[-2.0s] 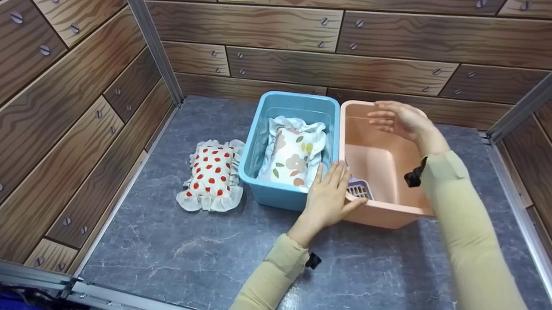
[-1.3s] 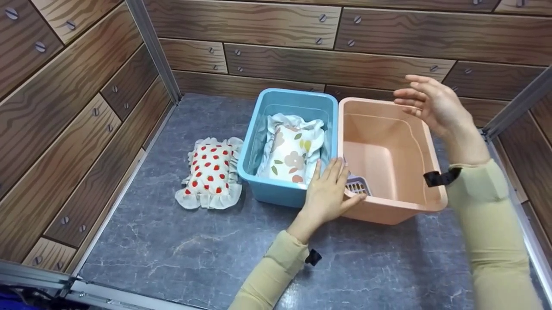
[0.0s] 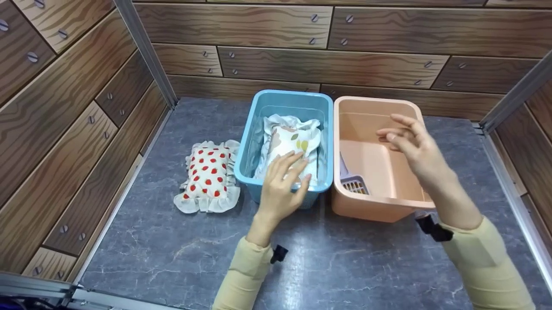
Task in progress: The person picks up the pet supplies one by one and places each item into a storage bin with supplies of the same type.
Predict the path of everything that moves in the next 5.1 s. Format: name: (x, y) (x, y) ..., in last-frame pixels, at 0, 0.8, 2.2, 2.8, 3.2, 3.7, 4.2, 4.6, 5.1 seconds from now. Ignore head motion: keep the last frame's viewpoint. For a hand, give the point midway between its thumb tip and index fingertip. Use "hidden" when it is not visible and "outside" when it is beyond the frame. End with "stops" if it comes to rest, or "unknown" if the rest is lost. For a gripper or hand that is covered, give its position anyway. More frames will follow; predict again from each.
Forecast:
left hand: (316, 172) (274, 169) (232, 173) (228, 175) (224, 176) (215, 175) (206, 176) stops
right hand: (392, 130) (363, 164) (331, 175) stops

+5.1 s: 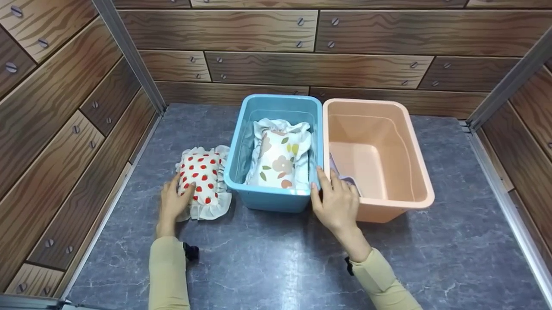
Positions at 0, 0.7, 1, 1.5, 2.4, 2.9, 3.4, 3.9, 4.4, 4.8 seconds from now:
left hand: (197, 182) (202, 177) stops

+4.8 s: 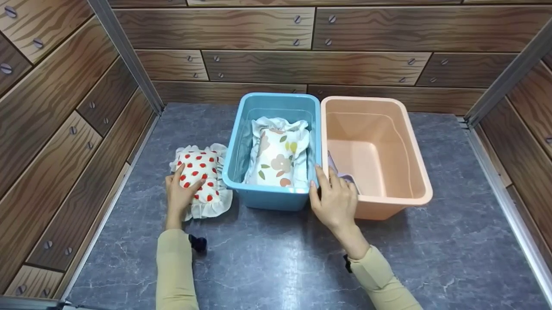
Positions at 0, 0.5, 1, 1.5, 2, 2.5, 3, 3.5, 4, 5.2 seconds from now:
ruffled strawberry-print pillow: (198, 177) (194, 172) (189, 169) (185, 167) (181, 161) (178, 156) (175, 152) (175, 148) (176, 146) (186, 136)
left hand: (204, 175) (200, 171) (195, 169) (191, 166) (188, 161) (186, 158) (183, 153) (184, 150) (184, 147) (192, 139)

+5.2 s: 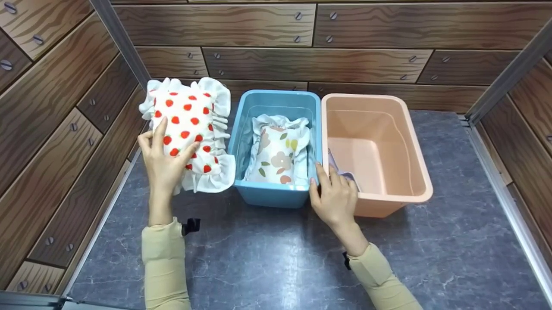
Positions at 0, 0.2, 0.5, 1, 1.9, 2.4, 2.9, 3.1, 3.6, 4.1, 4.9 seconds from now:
ruffled strawberry-print pillow: (186, 133) (190, 132) (193, 130) (204, 128) (224, 129) (234, 129) (240, 128) (243, 128) (250, 131) (259, 133) (267, 133)
left hand: (193, 136) (196, 135) (201, 134) (211, 131) (229, 132) (239, 131) (245, 130) (247, 130) (252, 131) (261, 131) (269, 128)

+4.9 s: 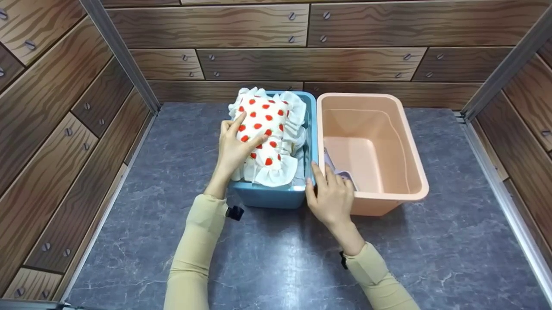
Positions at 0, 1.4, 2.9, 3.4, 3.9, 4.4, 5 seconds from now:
ruffled strawberry-print pillow: (263, 134) (270, 138) (271, 147) (270, 150) stops
left hand: (264, 129) (272, 137) (272, 146) (271, 149) (267, 149) stops

